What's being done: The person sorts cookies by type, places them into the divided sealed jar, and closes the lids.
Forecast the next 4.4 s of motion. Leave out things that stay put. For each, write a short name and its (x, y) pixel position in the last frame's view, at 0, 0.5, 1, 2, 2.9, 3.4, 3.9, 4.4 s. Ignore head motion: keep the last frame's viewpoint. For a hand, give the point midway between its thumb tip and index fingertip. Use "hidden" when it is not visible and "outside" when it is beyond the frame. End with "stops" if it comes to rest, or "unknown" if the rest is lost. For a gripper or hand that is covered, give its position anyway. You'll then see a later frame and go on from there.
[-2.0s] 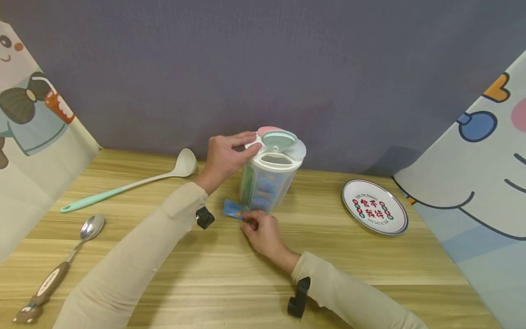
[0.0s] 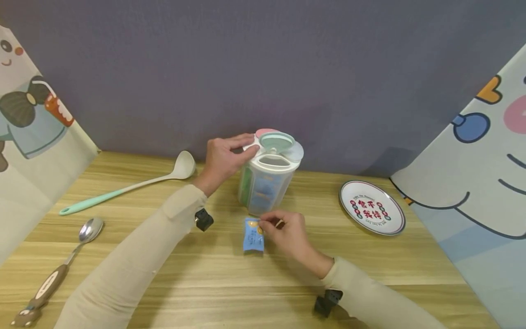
blue cookie packet: (254, 236) (271, 216) (286, 190) (283, 147) (279, 153) (276, 160) stops
right hand: (261, 223) (281, 204) (296, 174) (297, 135) (292, 143) (294, 156) (289, 156) (286, 157)

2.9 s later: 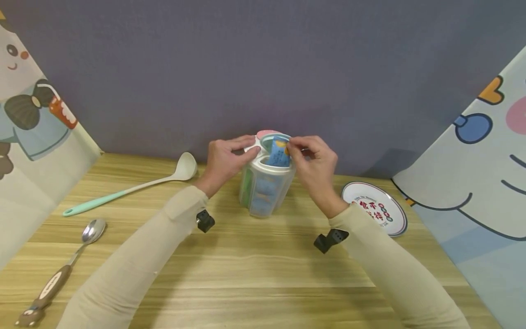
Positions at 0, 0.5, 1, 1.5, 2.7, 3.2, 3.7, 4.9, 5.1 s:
right hand: (292, 144) (294, 157) (290, 157) (287, 158) (291, 163) (287, 159) (283, 160) (284, 163) (288, 158)

